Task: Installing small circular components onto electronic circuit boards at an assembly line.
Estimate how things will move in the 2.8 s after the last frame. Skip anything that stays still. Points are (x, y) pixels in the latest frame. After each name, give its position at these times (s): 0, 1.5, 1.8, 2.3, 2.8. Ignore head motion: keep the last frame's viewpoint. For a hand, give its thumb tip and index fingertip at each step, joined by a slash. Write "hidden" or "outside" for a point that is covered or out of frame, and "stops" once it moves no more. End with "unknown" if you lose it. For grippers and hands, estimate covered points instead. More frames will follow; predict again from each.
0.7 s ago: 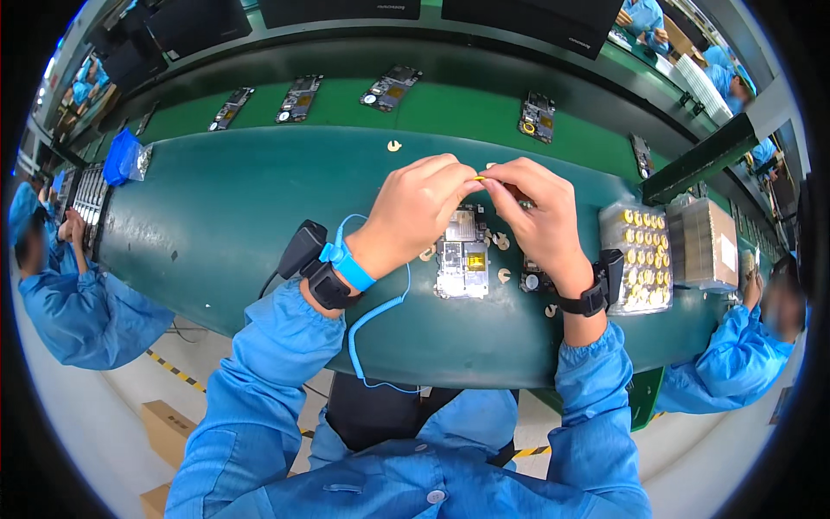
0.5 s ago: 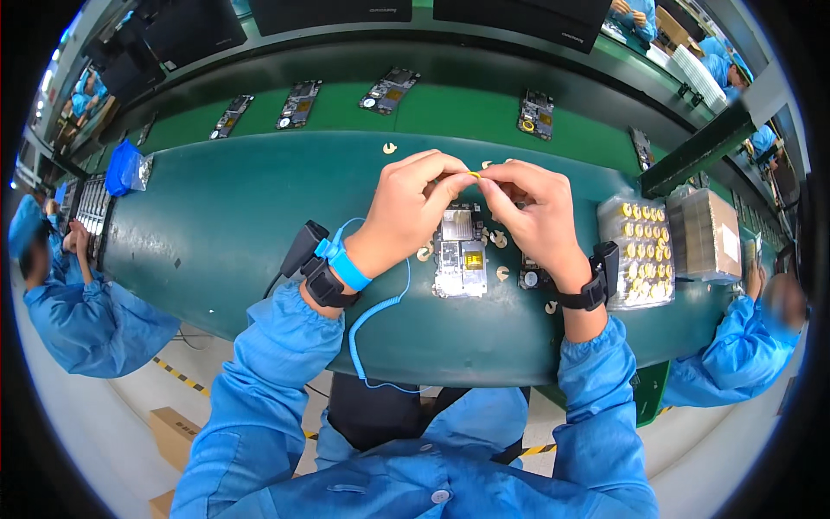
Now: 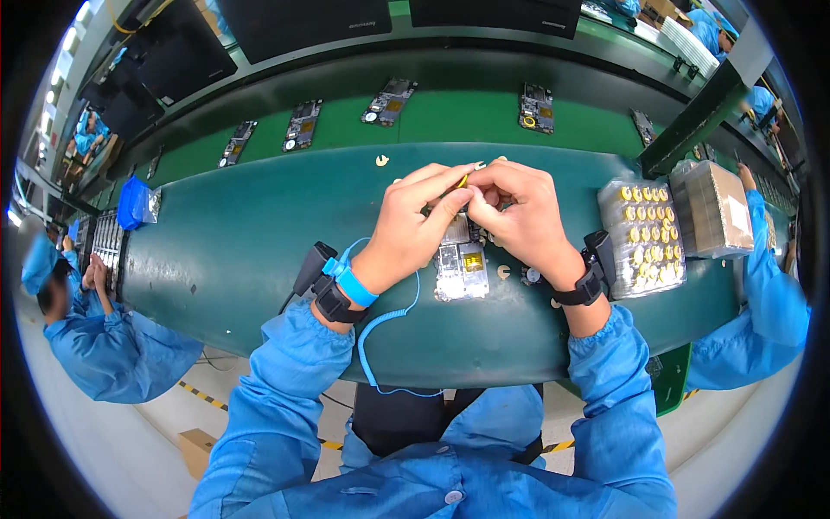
small yellow-rimmed circular component: (463, 182) (473, 177) (495, 149) (482, 159) (483, 168)
phone circuit board: (390, 101) (390, 101) (390, 101) (448, 95) (494, 121)
left hand: (466, 188)/(473, 168) (463, 182)/(469, 183) (396, 106)/(380, 102) (434, 110)/(424, 107) (429, 139)/(443, 129)
right hand: (472, 193)/(475, 191) (481, 176)/(481, 182) (505, 152)/(503, 155) (486, 163)/(487, 163) (490, 169)/(488, 173)

